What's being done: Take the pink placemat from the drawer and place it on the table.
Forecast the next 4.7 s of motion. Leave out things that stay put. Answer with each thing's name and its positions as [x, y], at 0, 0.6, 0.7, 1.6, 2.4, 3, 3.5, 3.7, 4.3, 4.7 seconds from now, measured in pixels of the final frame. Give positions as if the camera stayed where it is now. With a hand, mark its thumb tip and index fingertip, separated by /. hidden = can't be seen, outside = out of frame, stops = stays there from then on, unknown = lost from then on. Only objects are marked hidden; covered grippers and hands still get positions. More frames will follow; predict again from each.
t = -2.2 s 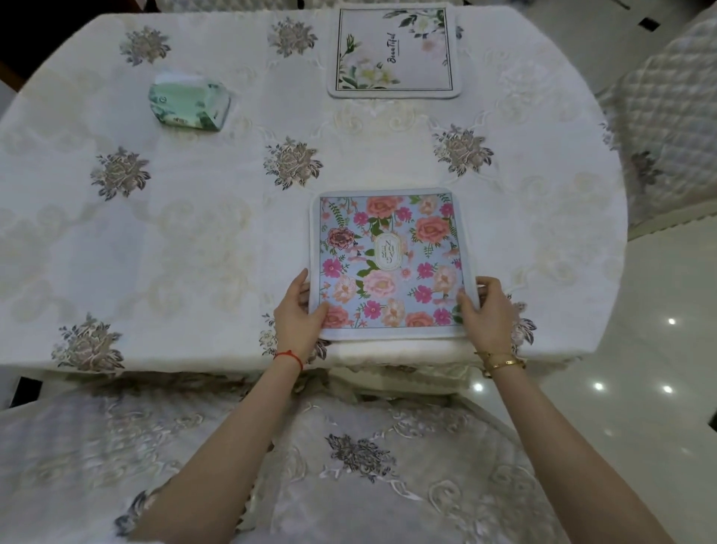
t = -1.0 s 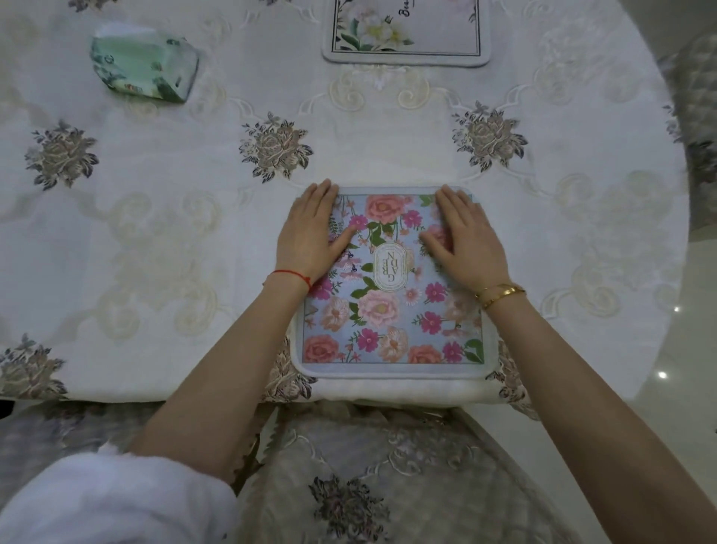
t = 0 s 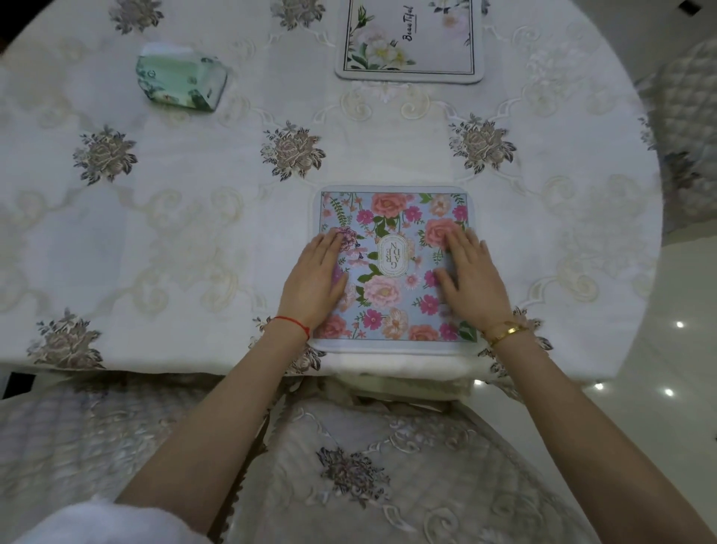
left hand: [346, 269]/[336, 233] [333, 326]/[319, 289] [342, 334]/[330, 295] [369, 303]/[358, 262] [378, 232]/[370, 197] [346, 225]/[324, 192] [362, 282]/[349, 246] [340, 291]/[324, 255] [353, 340]/[343, 300] [333, 366]/[332, 330]
right hand: [439, 265]/[450, 230] [447, 327]/[462, 287] [425, 333]/[441, 290] [407, 299]/[416, 259] [390, 229]/[399, 193] [441, 225]/[460, 192] [407, 283]/[414, 246] [446, 293]/[456, 256] [420, 346]/[431, 306] [476, 377]/[491, 342]

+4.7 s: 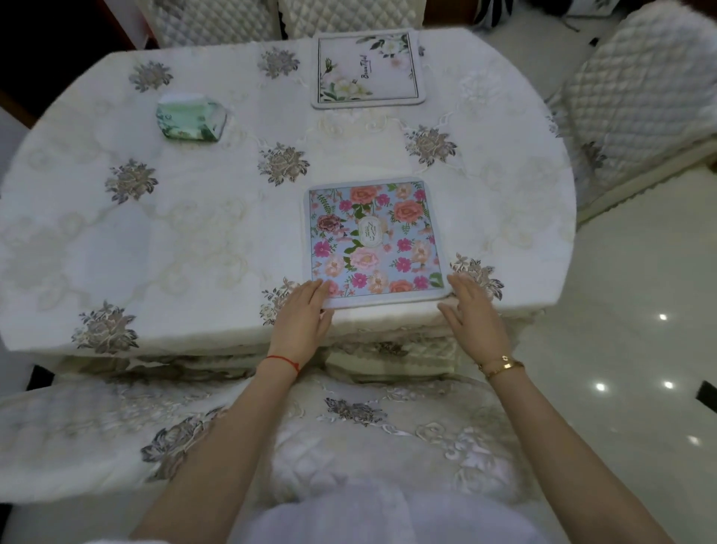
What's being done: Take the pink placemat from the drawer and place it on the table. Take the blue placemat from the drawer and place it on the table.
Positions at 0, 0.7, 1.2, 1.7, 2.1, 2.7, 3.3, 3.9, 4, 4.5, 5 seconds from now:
left hand: [330, 308]/[326, 282] [459, 362]/[465, 341] outside outside outside outside outside outside outside outside outside
right hand: [442, 304]/[451, 278] [624, 441]/[635, 419] outside outside outside outside outside outside outside outside outside

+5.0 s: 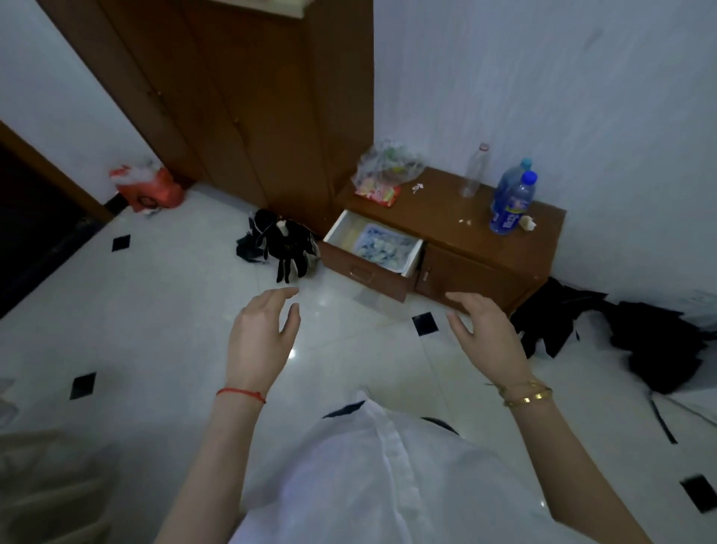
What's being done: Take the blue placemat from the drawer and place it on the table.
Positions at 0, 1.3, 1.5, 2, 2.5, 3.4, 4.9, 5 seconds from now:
blue floral placemat with lettered border: [383, 247] [383, 247] [383, 247] [380, 249] [379, 249] [364, 235] [460, 301] [466, 345]
left hand: [292, 307]/[293, 292] [344, 189]/[344, 193] [347, 216]/[350, 213] [350, 247]/[344, 249] [347, 244]/[346, 244] [327, 229]/[334, 217] [429, 231]/[457, 229] [440, 265]/[471, 268]
right hand: [452, 314]/[451, 298] [405, 223]/[411, 222] [402, 240]/[408, 240] [400, 255]/[407, 251] [404, 262]/[408, 256] [393, 261]/[398, 258] [393, 353]/[412, 368] [388, 395]/[406, 416]

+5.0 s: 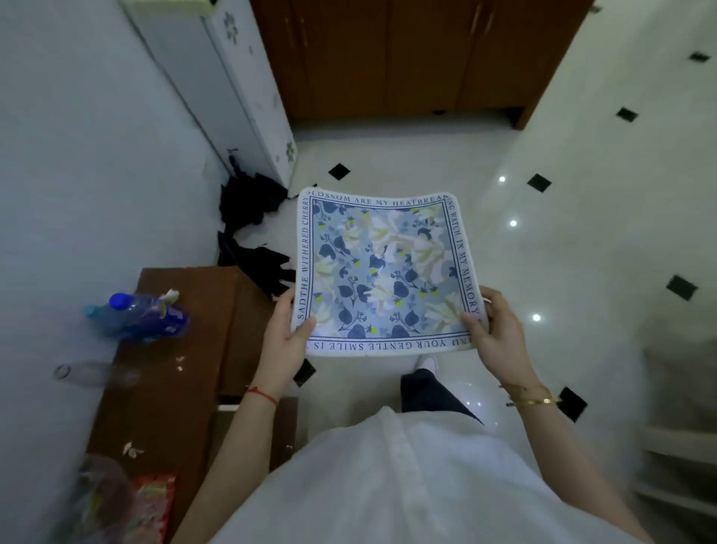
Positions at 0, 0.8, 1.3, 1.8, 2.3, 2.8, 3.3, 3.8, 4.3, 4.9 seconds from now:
blue floral placemat with lettered border: [383, 270] [658, 129] outside outside outside outside outside outside outside outside
left hand: [315, 319]/[310, 286] [582, 127]/[597, 101] outside outside outside outside outside outside outside outside
right hand: [463, 313]/[469, 291] [708, 192]/outside outside outside outside outside outside outside outside outside

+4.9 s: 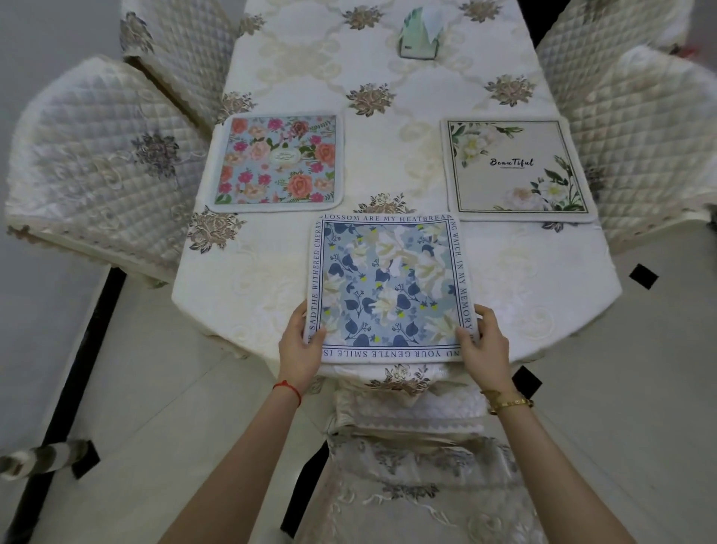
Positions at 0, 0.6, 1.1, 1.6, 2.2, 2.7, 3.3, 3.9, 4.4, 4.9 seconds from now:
left hand: [321, 328]/[314, 300] [318, 333]/[304, 304] [333, 272]/[330, 247] [358, 241]/[350, 217] [370, 266]/[362, 234] [328, 281]/[314, 254] [346, 329]/[337, 297] [356, 354]/[341, 317] [353, 309]/[345, 277] [348, 279]/[333, 251]
right hand: [460, 328]/[468, 309] [453, 333]/[463, 313] [413, 276]/[423, 250] [367, 246]/[373, 220] [377, 265]/[378, 236] [435, 277]/[443, 249] [420, 332]/[425, 299] [407, 356]/[411, 321] [386, 303]/[392, 270] [415, 273]/[427, 247]

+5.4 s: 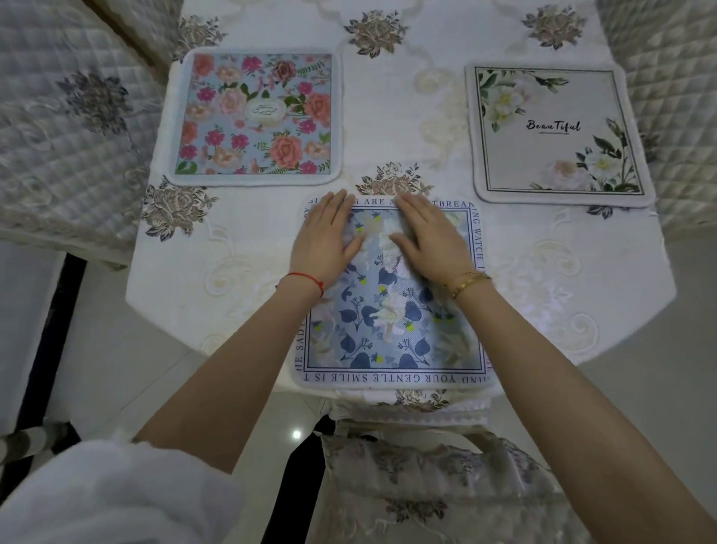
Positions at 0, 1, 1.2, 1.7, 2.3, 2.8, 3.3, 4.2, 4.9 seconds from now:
left hand: [363, 230]/[347, 195] [328, 322]/[311, 282] [370, 354]/[355, 309] [335, 372]/[320, 328] [344, 378]/[324, 332] [353, 319]/[335, 278] [361, 241]/[350, 206] [340, 346]/[324, 305] [301, 534]/[304, 502]
right hand: [393, 233]/[401, 198] [443, 318]/[455, 275] [383, 356]/[390, 311] [446, 371]/[461, 325] [459, 377]/[466, 335] [426, 321]/[440, 274] [402, 237]/[412, 197] [440, 340]/[454, 296] outside/[541, 535]

